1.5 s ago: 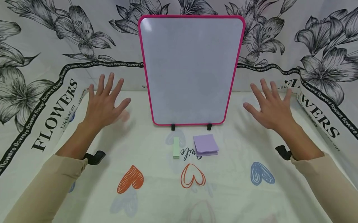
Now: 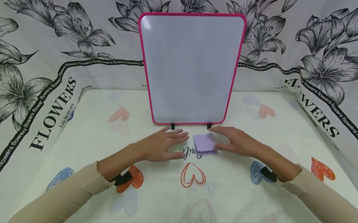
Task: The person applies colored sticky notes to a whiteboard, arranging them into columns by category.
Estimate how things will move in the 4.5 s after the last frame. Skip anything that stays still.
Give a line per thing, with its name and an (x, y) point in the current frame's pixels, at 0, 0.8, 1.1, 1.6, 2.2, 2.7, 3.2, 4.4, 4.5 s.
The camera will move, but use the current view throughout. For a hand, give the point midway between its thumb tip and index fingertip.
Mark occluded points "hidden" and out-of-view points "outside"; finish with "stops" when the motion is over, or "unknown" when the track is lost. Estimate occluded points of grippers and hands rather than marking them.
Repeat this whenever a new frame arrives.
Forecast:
purple square sticky note: (205, 142) (205, 142) (205, 143) (204, 142) (204, 140) (204, 140) (204, 139) (206, 130) (206, 130)
left hand: (182, 147) (187, 159) (189, 160) (190, 162) stops
right hand: (209, 140) (209, 146) (209, 146) (209, 145) (210, 145) (210, 146) (211, 144) (213, 128) (213, 127)

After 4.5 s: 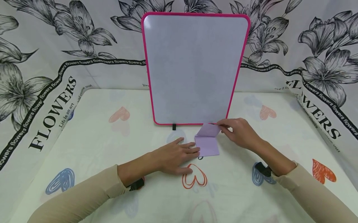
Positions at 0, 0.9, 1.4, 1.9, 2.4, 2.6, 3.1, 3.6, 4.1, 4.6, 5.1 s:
purple square sticky note: (208, 131) (216, 108) (218, 84) (220, 68) (219, 59) (220, 58) (218, 61) (217, 62) (217, 65) stops
left hand: (192, 163) (192, 163) (193, 162) (193, 162) (193, 162) (193, 162) (193, 162) (193, 160) (194, 114) (194, 73) (199, 70)
right hand: (215, 128) (225, 108) (230, 87) (235, 74) (235, 65) (235, 64) (231, 68) (226, 69) (223, 73) (222, 75) (221, 76)

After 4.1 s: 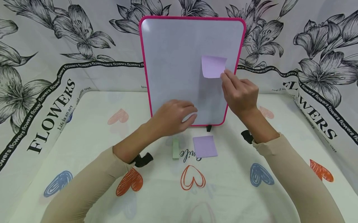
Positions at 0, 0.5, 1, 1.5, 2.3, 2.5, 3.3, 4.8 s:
left hand: (192, 115) (191, 75) (196, 72) stops
right hand: (220, 75) (219, 77) (218, 78) (209, 78) (203, 73) (206, 73) unknown

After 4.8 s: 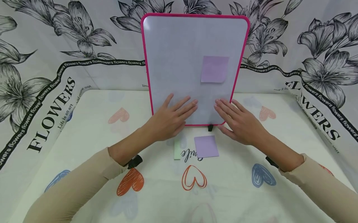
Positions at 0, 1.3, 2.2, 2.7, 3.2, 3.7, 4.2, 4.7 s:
purple square sticky note: (206, 146) (206, 146) (206, 146) (205, 144) (206, 143) (206, 143) (206, 142) (208, 139)
left hand: (188, 114) (191, 146) unknown
right hand: (214, 117) (206, 152) (209, 152) (209, 153) (210, 152) (211, 152) (212, 149) (216, 139)

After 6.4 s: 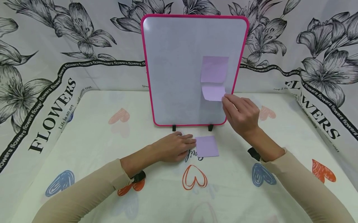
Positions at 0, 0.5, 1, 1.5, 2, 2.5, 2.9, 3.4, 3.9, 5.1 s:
left hand: (188, 150) (189, 149) (192, 131) (195, 100) (194, 97) stops
right hand: (220, 99) (217, 102) (216, 103) (216, 103) (213, 104) (204, 103) (203, 101) (207, 100) unknown

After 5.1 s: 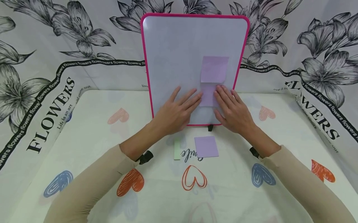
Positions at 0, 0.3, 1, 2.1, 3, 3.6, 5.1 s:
left hand: (191, 106) (184, 119) (168, 143) (167, 144) (167, 145) (163, 151) (166, 156)
right hand: (212, 101) (202, 112) (182, 145) (174, 155) (175, 153) (175, 153) (174, 148)

